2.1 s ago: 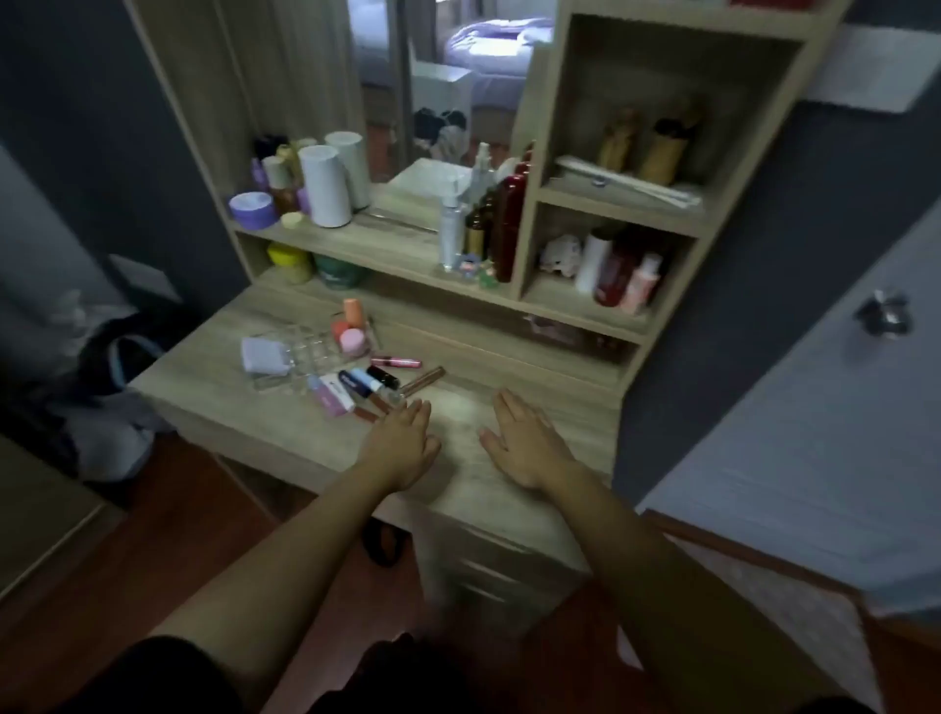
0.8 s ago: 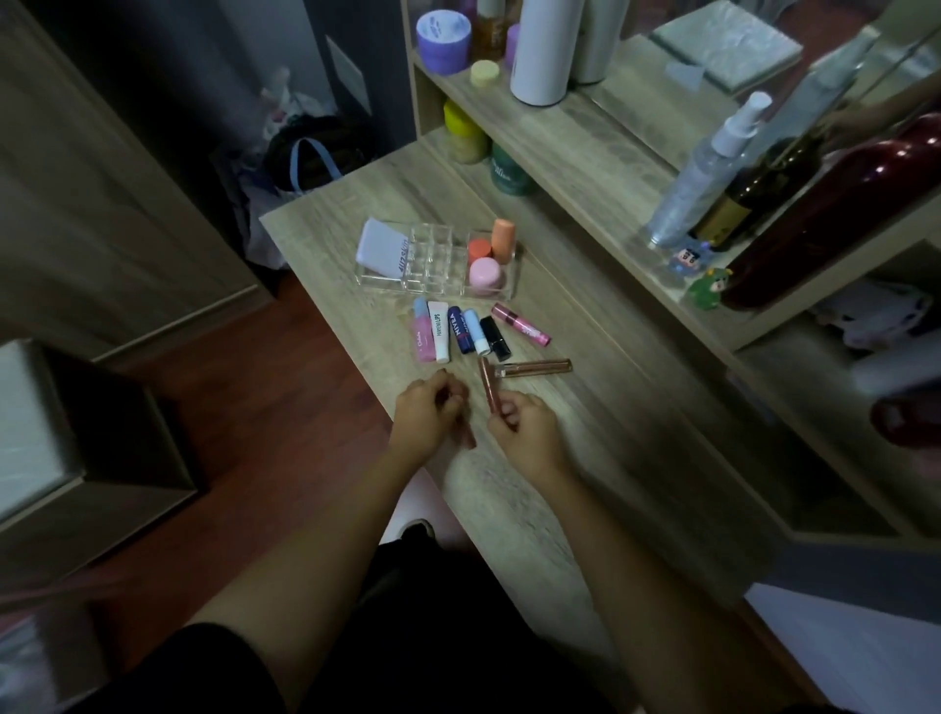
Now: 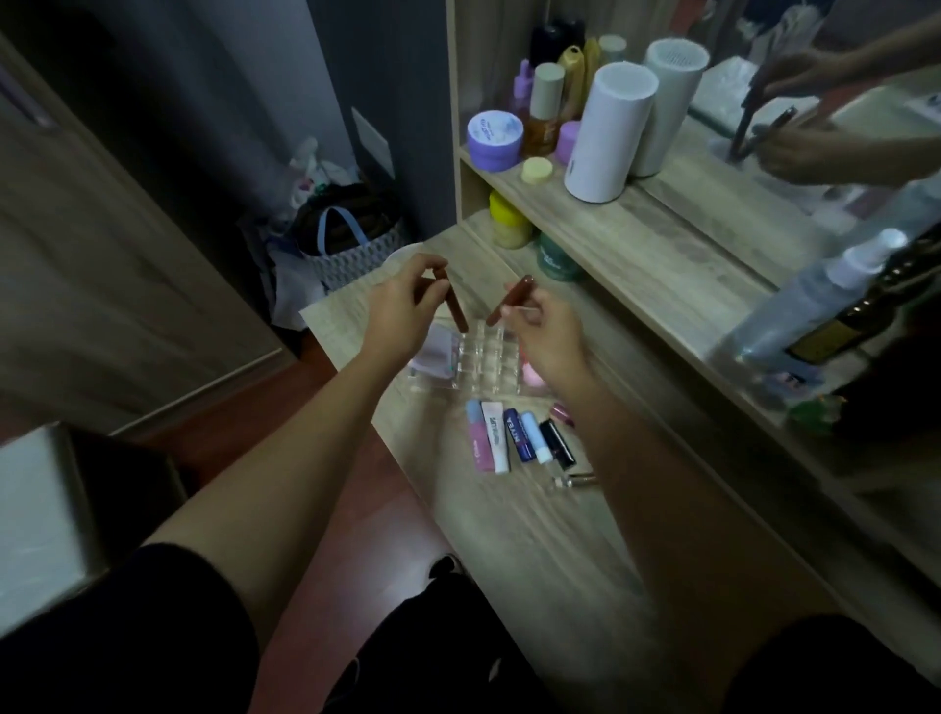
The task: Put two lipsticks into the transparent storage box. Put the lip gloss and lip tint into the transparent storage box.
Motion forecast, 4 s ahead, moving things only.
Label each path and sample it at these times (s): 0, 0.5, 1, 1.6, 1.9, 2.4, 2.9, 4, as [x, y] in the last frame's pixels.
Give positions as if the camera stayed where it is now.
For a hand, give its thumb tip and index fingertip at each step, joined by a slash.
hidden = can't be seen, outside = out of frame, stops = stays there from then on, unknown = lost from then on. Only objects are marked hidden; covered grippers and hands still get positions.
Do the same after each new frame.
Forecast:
slim brown lipstick: [451, 300] [467, 317] stops
slim brown lipstick: [510, 300] [493, 318] [493, 310] [493, 315] stops
pink tube with blue cap: [479, 436] [479, 436] [479, 436] [479, 436] [479, 436] [479, 436] [479, 435] [465, 391]
lip gloss with clear silver cap: [573, 481] [573, 481] [573, 481] [573, 481] [573, 481] [573, 481] [573, 481] [564, 384]
left hand: [441, 282]/[442, 268] [463, 308]/[468, 291] [467, 316]/[469, 297] [466, 318]/[468, 296] [465, 318]/[464, 289] [472, 381]/[465, 365] [478, 458]/[480, 437] [468, 406]/[466, 373]
right hand: [506, 312]/[503, 298] [487, 333]/[488, 326] [489, 320]/[491, 304] [491, 325]/[489, 308] [493, 326]/[497, 298] [541, 374]/[539, 337] [596, 436]/[589, 423] [566, 362]/[565, 326]

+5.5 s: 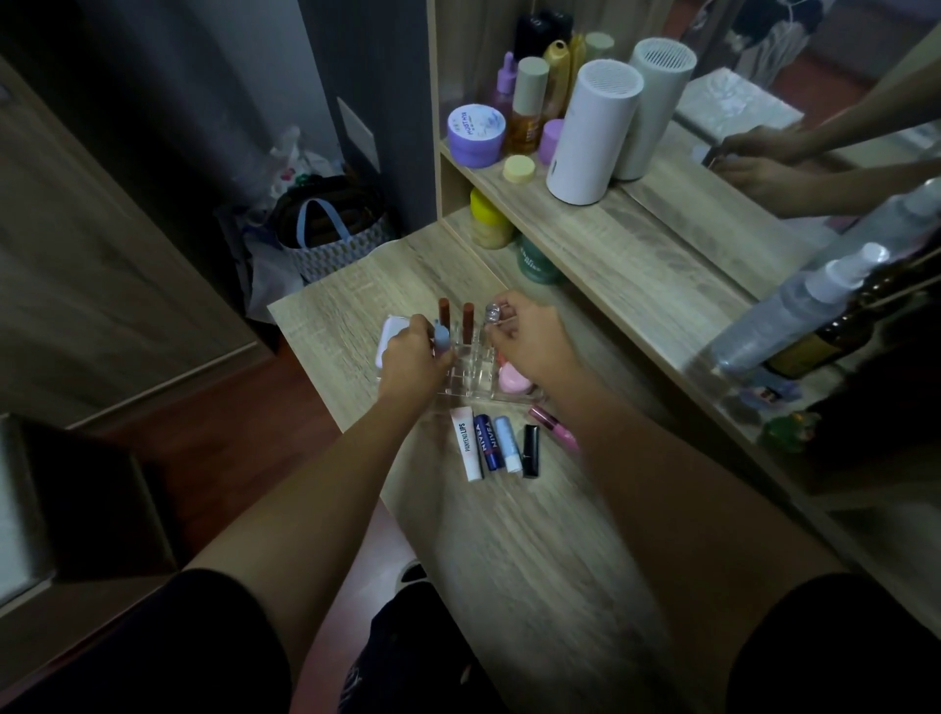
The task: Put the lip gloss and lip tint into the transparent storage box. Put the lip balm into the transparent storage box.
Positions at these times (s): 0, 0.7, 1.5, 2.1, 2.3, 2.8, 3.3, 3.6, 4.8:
white squeeze tube: [466, 442] [463, 439] [441, 405] [443, 327] [445, 328] [453, 334] hidden hidden [464, 346]
pink lip tint: [554, 427] [541, 416] [532, 402] [507, 343] [502, 344] [494, 351] [493, 350] [491, 348] [487, 344]
left hand: [448, 351]/[429, 340] [470, 453]/[459, 438] [451, 421]/[455, 410] [446, 327]/[442, 333] [441, 330]/[437, 333] [450, 341]/[449, 331] [463, 340]/[461, 331] [455, 335]/[463, 326] [466, 442]/[491, 425]
right hand: [491, 328]/[492, 308] [559, 431]/[556, 419] [521, 412]/[537, 377] [500, 348]/[506, 326] [494, 353]/[505, 330] [490, 360]/[499, 338] [488, 361]/[495, 333] [490, 362]/[496, 336] [507, 434]/[510, 419]

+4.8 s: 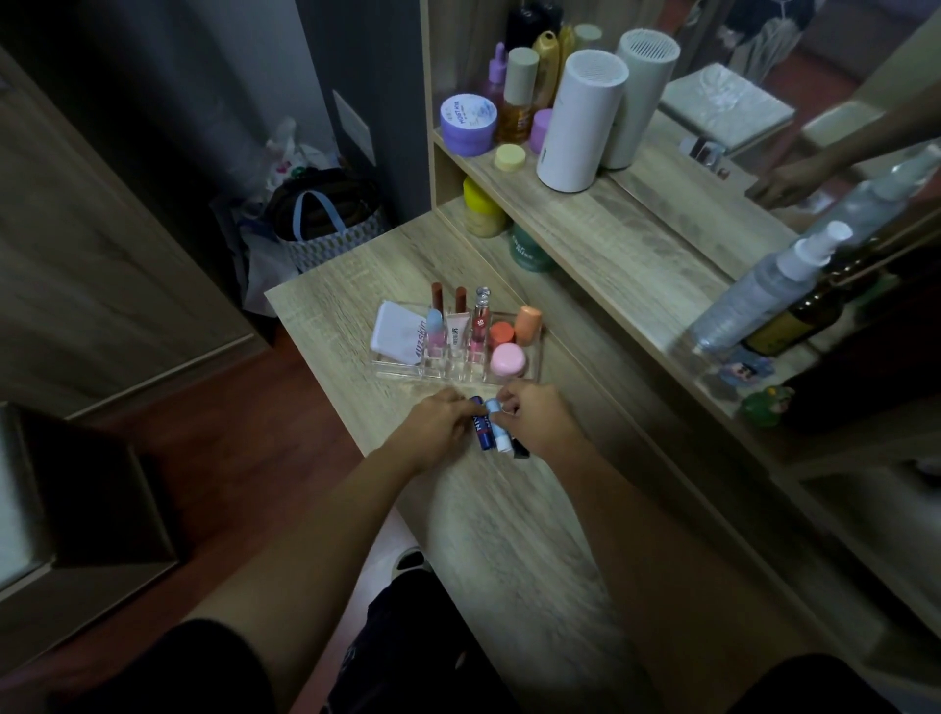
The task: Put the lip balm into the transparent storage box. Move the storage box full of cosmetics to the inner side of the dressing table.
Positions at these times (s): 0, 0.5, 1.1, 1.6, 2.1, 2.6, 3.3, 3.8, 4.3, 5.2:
dark blue lip balm: [482, 424] [463, 427] [417, 360] [425, 348] stops
light blue lip balm: [498, 425] [497, 424] [472, 354] [457, 358] stops
black lip balm tube: [520, 449] [520, 449] [520, 449] [522, 441] [523, 434] [524, 427] [488, 351] [478, 351] stops
left hand: [459, 423]/[483, 407] [470, 419]/[450, 409] [417, 360]/[412, 353] [426, 360]/[425, 347] [422, 369]/[418, 354] [462, 451]/[450, 411] [461, 450]/[449, 407] [461, 451]/[448, 407] [461, 451]/[448, 406] [382, 381]/[373, 362]
right hand: [498, 415]/[502, 401] [492, 411]/[498, 394] [474, 359]/[484, 339] [457, 368]/[456, 349] [467, 373]/[471, 353] [512, 430]/[529, 418] [486, 351]/[503, 326] [472, 362]/[485, 338] [470, 368]/[486, 343] [487, 394]/[536, 359]

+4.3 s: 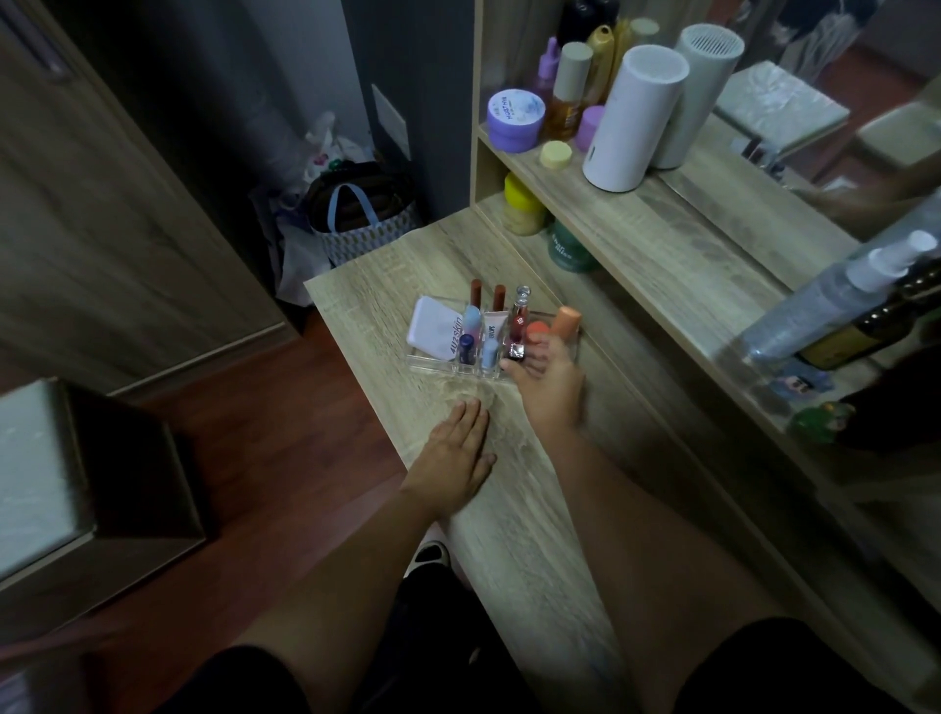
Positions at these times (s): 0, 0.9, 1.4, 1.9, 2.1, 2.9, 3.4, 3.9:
transparent storage box: [493, 345] [491, 345] [492, 346] [531, 398] [564, 434] [670, 499] [675, 491] [694, 510]
left hand: [492, 449]/[481, 403] [417, 376]/[408, 356] [441, 362]/[432, 323] [469, 401]/[471, 353] [503, 430]/[510, 378] [613, 467]/[624, 414] [621, 455]/[632, 404] [636, 468]/[617, 388]
right hand: [506, 367]/[523, 342] [521, 394]/[572, 361] [519, 388]/[570, 333] [547, 448]/[621, 402] [569, 486]/[654, 453] [662, 550]/[770, 556] [668, 545]/[764, 547] [677, 574]/[799, 580]

